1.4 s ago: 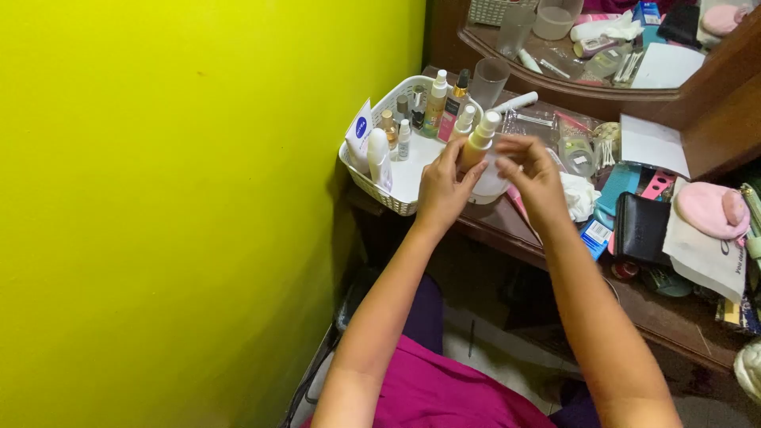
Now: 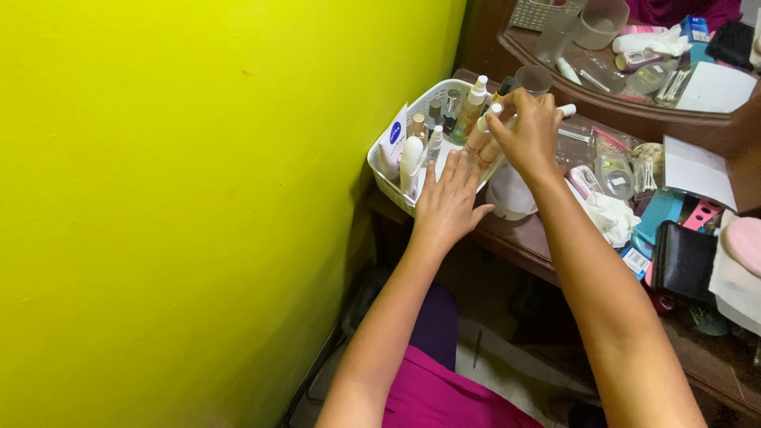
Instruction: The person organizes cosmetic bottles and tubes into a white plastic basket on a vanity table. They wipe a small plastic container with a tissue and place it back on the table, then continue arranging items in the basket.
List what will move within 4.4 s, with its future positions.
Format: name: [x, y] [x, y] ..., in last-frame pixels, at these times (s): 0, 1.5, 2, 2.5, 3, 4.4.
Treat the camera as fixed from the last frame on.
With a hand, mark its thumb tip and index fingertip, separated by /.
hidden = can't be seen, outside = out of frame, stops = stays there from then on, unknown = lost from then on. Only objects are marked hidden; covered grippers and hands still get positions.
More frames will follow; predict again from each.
slim white spray bottle: [564, 112] [564, 112] [564, 112] [564, 112] [564, 112] [578, 90]
left hand: [492, 211]/[475, 167] [487, 211]/[469, 186] [478, 211]/[467, 190] [464, 210]/[461, 198] [475, 209]/[463, 194] [488, 200]/[463, 188]
right hand: [488, 120]/[502, 109] [456, 155]/[467, 154] [458, 160]/[466, 155] [463, 163]/[468, 160] [472, 133]/[466, 122] [588, 84]/[594, 78]

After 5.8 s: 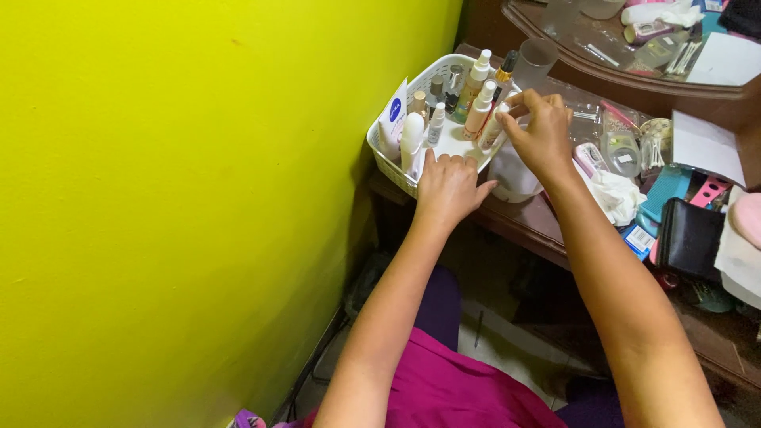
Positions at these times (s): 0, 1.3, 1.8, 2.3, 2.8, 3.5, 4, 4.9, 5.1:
slim white spray bottle: [492, 128] [464, 104] [464, 105] hidden hidden hidden [464, 104] stops
small clear spray bottle: [436, 124] [436, 124] [436, 124] [436, 124] [447, 108] [446, 108] [452, 98] stops
left hand: [494, 186]/[467, 169] [487, 186]/[467, 169] [485, 185]/[467, 169] [468, 185]/[465, 167] [484, 189]/[462, 181] [476, 186]/[465, 173] [473, 184]/[465, 174] stops
right hand: [499, 117]/[508, 108] [470, 98]/[476, 92] [468, 98]/[476, 91] [439, 114]/[442, 104] [446, 90]/[460, 81] [454, 93]/[455, 80] [449, 152]/[428, 140] [449, 151]/[435, 135] [452, 149]/[435, 135]

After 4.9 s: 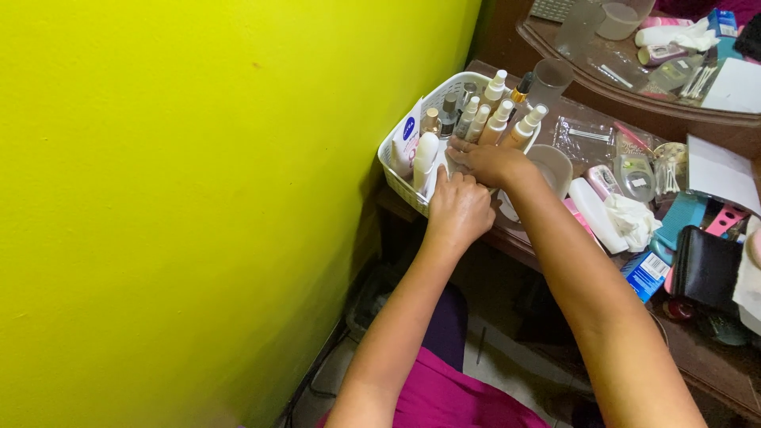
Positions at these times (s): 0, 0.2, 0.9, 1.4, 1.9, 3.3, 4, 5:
white plastic basket: [454, 145] [455, 146] [454, 146] [454, 150] [458, 152] [479, 152] [466, 143] [464, 135]
tall translucent plastic cup: [548, 83] [548, 83] [548, 83] [548, 83] [548, 83] [548, 83] [548, 83] [569, 99]
left hand: [481, 204]/[476, 196] [481, 204]/[477, 195] [486, 205]/[477, 195] [490, 204]/[474, 198] [493, 208]/[473, 197] [508, 209]/[508, 177] [461, 208]/[448, 175] [464, 209]/[400, 163]
right hand: [460, 171]/[446, 154] [463, 169]/[446, 153] [469, 162]/[457, 157] [526, 135]/[517, 87] [558, 211]/[557, 184] [527, 227]/[544, 198] [534, 224]/[537, 200] [580, 105]/[585, 104]

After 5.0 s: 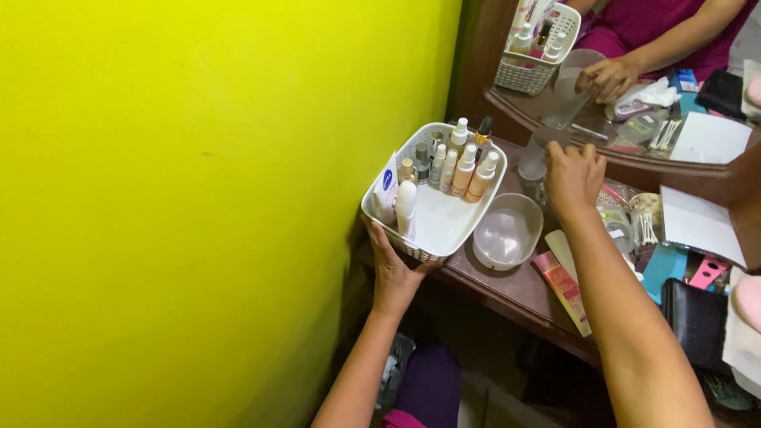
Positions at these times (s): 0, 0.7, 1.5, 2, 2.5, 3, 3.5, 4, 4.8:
white plastic basket: [433, 195] [438, 193] [448, 175] [455, 166] [457, 160] [459, 156] stops
left hand: [440, 264]/[373, 222] [446, 256]/[374, 211] [438, 240]/[395, 196] [455, 231]/[405, 188] [458, 229]/[414, 190] [453, 228]/[425, 188] [449, 227]/[434, 191] [448, 227]/[434, 190] [454, 227]/[453, 194]
right hand: [550, 161]/[554, 160] [481, 187]/[478, 163] [459, 229]/[439, 210] [468, 218]/[448, 200] [466, 211]/[449, 196] [468, 203]/[452, 188] [468, 203]/[452, 186] [469, 201]/[453, 182] [466, 216]/[459, 180]

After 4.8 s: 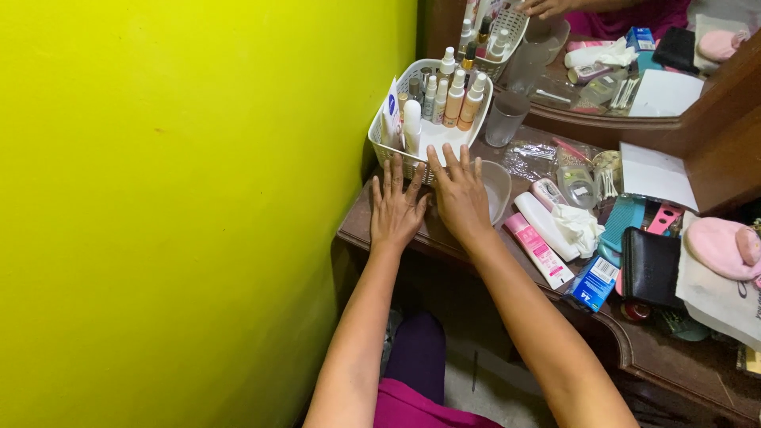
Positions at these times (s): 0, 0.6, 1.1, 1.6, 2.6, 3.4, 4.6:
pink and white tube: [537, 250] [537, 250] [537, 250] [537, 250] [537, 250] [537, 250] [513, 263]
left hand: [428, 196]/[424, 162] [437, 201]/[436, 168] [452, 213]/[448, 177] [473, 223]/[470, 185] [470, 229]/[459, 190] [466, 255]/[455, 227] [493, 279]/[498, 250]
right hand: [438, 183]/[427, 148] [469, 217]/[466, 188] [470, 214]/[467, 202] [479, 218]/[476, 199] [469, 238]/[475, 211] [476, 267]/[479, 237] [510, 282]/[508, 253]

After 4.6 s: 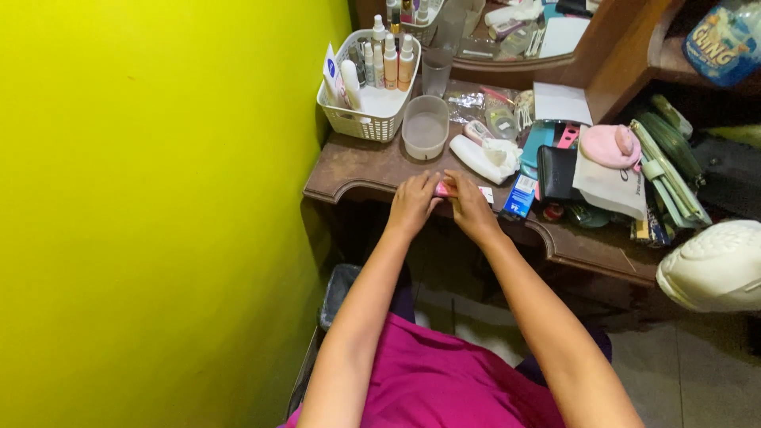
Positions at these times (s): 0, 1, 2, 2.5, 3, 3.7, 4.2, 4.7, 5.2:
pink and white tube: [458, 191] [431, 133] [383, 81] [385, 84] [387, 83] [375, 85] [363, 84] [361, 85] [358, 89]
left hand: [439, 202]/[438, 175] [420, 157]/[411, 144] [339, 74]/[309, 58] [332, 72]/[312, 58] [347, 77]/[332, 73] [349, 87]/[331, 81] [372, 123]/[356, 97] [378, 125]/[357, 100] [381, 129]/[366, 102]
right hand: [451, 199]/[443, 172] [437, 124]/[456, 99] [384, 82]/[401, 60] [386, 86]/[400, 64] [387, 86]/[402, 63] [371, 92]/[385, 73] [359, 95]/[373, 77] [361, 102]/[370, 81] [380, 107]/[378, 83]

